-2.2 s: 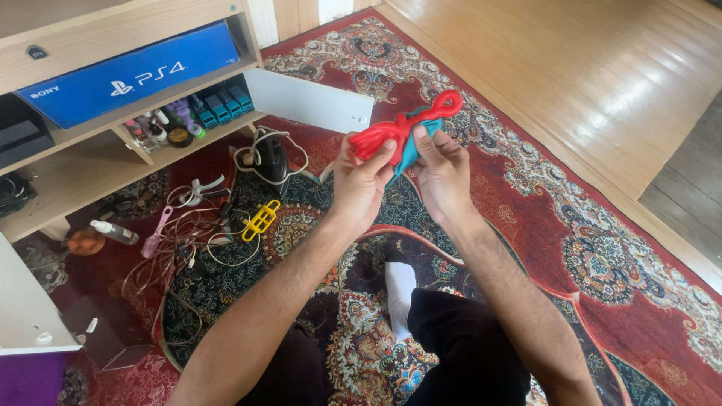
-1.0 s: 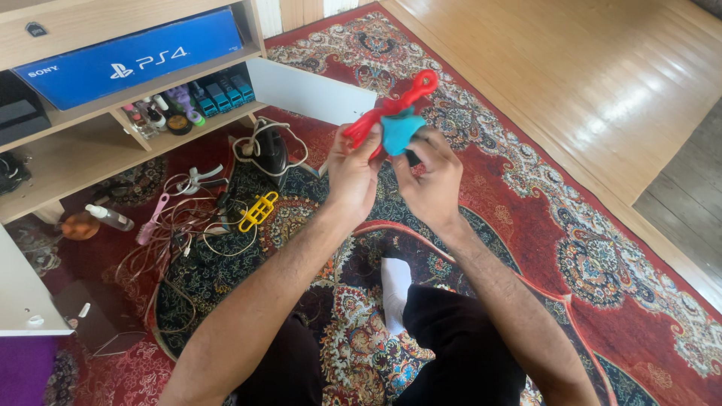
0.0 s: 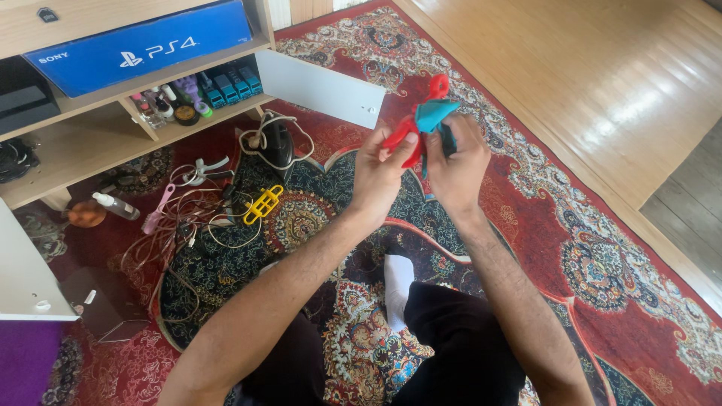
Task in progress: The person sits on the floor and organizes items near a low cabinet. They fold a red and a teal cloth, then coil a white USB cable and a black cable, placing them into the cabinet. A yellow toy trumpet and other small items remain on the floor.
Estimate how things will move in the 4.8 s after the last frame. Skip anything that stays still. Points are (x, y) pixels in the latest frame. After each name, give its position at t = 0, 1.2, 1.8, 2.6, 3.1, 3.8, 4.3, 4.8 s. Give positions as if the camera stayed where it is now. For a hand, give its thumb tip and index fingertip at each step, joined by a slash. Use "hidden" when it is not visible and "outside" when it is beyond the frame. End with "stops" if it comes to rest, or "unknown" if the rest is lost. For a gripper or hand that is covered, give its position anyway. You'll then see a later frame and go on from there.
red plastic toy with ring handle: (411, 127) (413, 101) (385, 91) (385, 97) (398, 110) (395, 104) (414, 134) (405, 109)
teal cloth: (434, 117) (420, 164) (432, 135) (432, 136) (430, 162) (420, 122) (427, 166) (413, 137)
left hand: (410, 138)/(405, 148) (402, 118)/(409, 130) (391, 120)/(392, 120) (400, 124)/(396, 121) (403, 128)/(405, 129) (403, 135)/(404, 128) (410, 148)/(418, 143) (405, 144)/(401, 136)
right hand: (433, 130)/(437, 120) (446, 127)/(422, 126) (439, 123)/(444, 112) (451, 122)/(445, 110) (442, 126)/(440, 122) (425, 130)/(432, 106) (443, 118)/(422, 127) (424, 123)/(416, 129)

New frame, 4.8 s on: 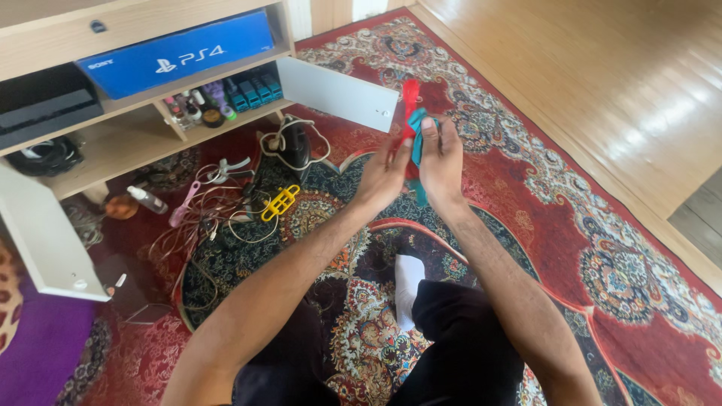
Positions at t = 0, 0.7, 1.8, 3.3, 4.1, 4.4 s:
red plastic toy with ring handle: (410, 111) (358, 112) (335, 138) (200, 161) (170, 172) (180, 173)
teal cloth: (417, 138) (373, 141) (352, 192) (214, 214) (205, 217) (210, 181)
left hand: (409, 144)/(407, 137) (358, 131)/(379, 141) (320, 141)/(344, 144) (179, 162)/(204, 158) (166, 188)/(177, 189) (176, 187)/(179, 186)
right hand: (427, 123)/(420, 130) (383, 158)/(376, 142) (349, 204)/(340, 184) (237, 200)/(239, 195) (228, 209)/(213, 200) (242, 176)/(222, 174)

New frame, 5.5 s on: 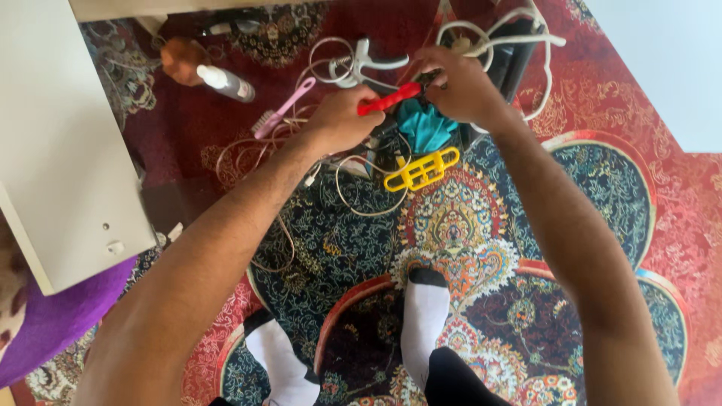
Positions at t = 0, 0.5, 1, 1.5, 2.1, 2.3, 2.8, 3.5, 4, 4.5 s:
red plastic toy with ring handle: (386, 101) (394, 88) (397, 7) outside outside outside outside outside (420, 2) (420, 2)
left hand: (380, 118)/(375, 105) (379, 106)/(387, 82) (400, 87)/(404, 50) (402, 77)/(398, 21) (400, 72)/(394, 21) (399, 72)/(393, 26) (394, 75)/(387, 33) (393, 80)/(384, 42) (391, 84)/(382, 49) (389, 97)/(381, 73)
right hand: (431, 92)/(415, 61) (422, 92)/(413, 86) (432, 50)/(427, 42) (423, 6)/(420, 2) outside (422, 1)/outside outside (414, 8)/outside (424, 16)/(432, 12) (417, 40)/(421, 34)

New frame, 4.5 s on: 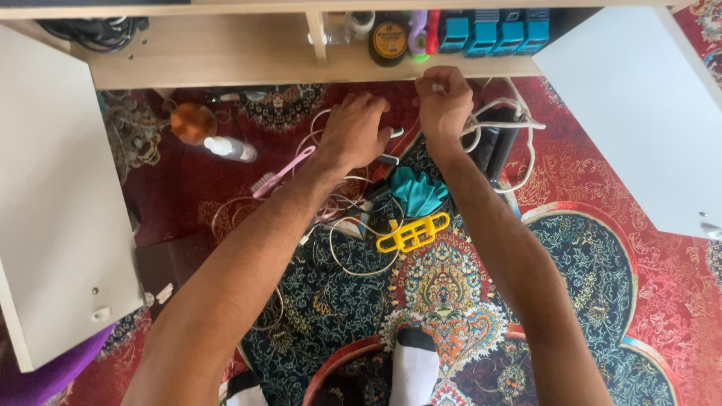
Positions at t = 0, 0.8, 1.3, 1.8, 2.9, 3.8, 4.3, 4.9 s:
teal cloth: (417, 191) (417, 191) (417, 191) (417, 191) (417, 191) (417, 191) (414, 183) (441, 181)
white USB cable: (363, 248) (346, 192) (342, 173) (330, 183) (323, 219) (332, 196) (341, 221) (346, 198)
left hand: (390, 136)/(383, 110) (326, 199)/(331, 194) (334, 184)/(322, 188) (318, 185)/(314, 183) (273, 207)/(283, 210) (267, 219)/(280, 232) (298, 215)/(300, 212) (314, 202)/(325, 201)
right hand: (422, 78)/(426, 73) (363, 191)/(358, 184) (367, 174)/(369, 167) (367, 177)/(373, 172) (433, 145)/(440, 133) (416, 169)/(400, 159) (437, 203)/(414, 180) (452, 163)/(460, 166)

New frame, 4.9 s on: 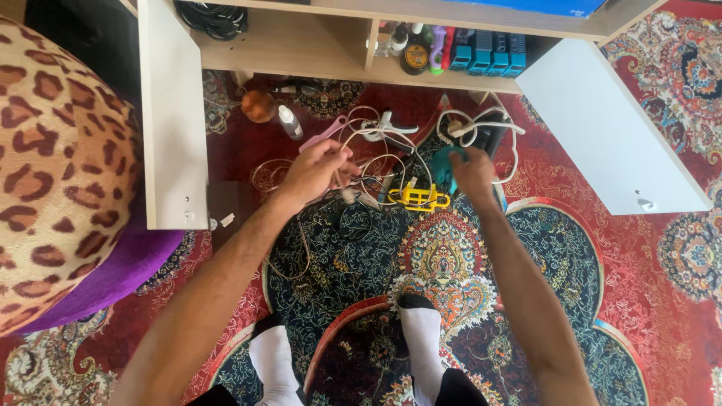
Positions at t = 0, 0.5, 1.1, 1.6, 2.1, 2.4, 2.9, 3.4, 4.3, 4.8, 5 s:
teal cloth: (444, 167) (443, 183) (499, 205) (549, 262) (601, 384) outside (519, 366) (446, 291) (557, 336) (437, 347) (490, 350)
white USB cable: (378, 132) (433, 118) (521, 116) (506, 239) (467, 280) (472, 297) (436, 292) (413, 251) (424, 219) (387, 254) (401, 181)
left hand: (344, 153)/(351, 157) (430, 147)/(434, 147) (472, 152)/(459, 160) (481, 183)/(483, 188) (502, 196)/(512, 186) (495, 233)/(477, 215) (431, 252)/(432, 244) (403, 221)/(372, 224) (383, 239)/(382, 226) (388, 215)/(403, 215) (392, 220)/(373, 226)
right hand: (454, 152)/(460, 158) (448, 162)/(440, 153) (488, 142)/(479, 140) (512, 129)/(493, 125) (524, 159)/(508, 141) (532, 159)/(512, 151) (485, 97)/(469, 80) (426, 107)/(424, 82) (515, 92)/(500, 75) (418, 115)/(405, 98) (468, 83)/(451, 59)

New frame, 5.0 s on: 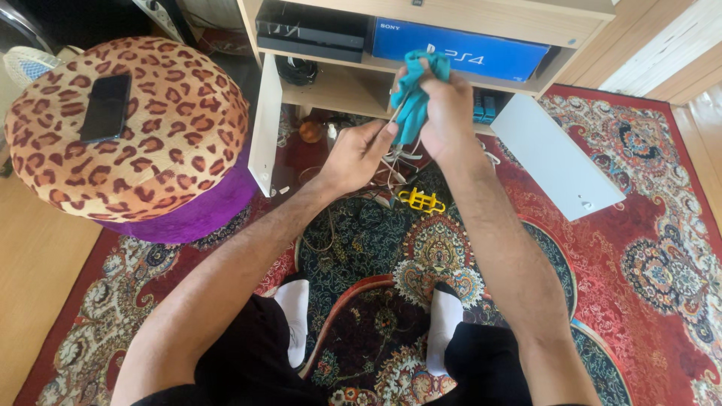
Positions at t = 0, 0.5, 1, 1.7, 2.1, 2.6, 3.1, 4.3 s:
teal cloth: (414, 92) (471, 83) (445, 89) (437, 112) (461, 108) (469, 104) (435, 108) (485, 98)
white USB cable: (396, 115) (418, 146) (412, 142) (403, 139) (423, 168) (423, 160) (431, 172) (430, 157)
left hand: (391, 130)/(381, 148) (388, 193)/(378, 194) (404, 179)/(404, 161) (417, 172)/(406, 174) (406, 196)/(391, 204) (379, 205)/(372, 201) (422, 154)/(422, 144) (390, 209)/(376, 201)
right hand: (423, 69)/(416, 61) (480, 62)/(476, 51) (451, 61)/(448, 55) (442, 85)/(435, 79) (469, 86)/(462, 79) (481, 81)/(476, 72) (442, 79)/(433, 80) (502, 74)/(500, 55)

